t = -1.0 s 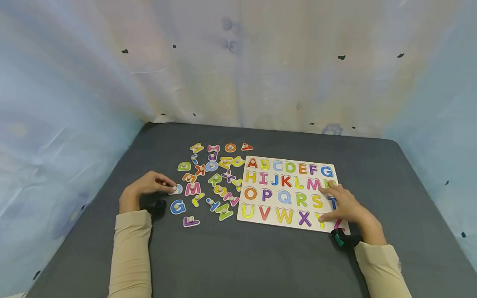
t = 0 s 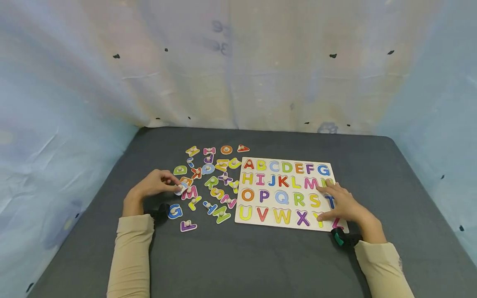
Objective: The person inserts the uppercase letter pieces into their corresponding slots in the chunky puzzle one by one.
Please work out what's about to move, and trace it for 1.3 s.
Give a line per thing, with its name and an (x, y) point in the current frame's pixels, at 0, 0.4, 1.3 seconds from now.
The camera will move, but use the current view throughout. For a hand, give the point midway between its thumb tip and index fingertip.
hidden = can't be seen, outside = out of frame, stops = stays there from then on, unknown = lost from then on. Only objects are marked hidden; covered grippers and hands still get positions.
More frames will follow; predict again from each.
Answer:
light blue letter C piece: (181, 188) (195, 177) (242, 160)
left hand: (176, 188) (190, 178) (237, 161)

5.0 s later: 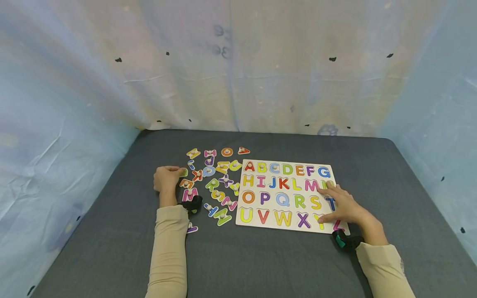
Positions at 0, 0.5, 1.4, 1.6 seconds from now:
green letter D piece: (183, 172) (183, 173) (200, 162) (208, 161)
left hand: (176, 170) (176, 172) (195, 160) (202, 160)

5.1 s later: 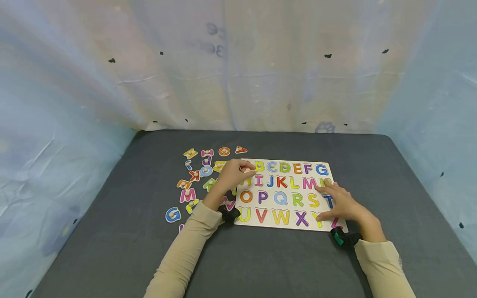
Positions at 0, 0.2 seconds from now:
left hand: (252, 171) (237, 172)

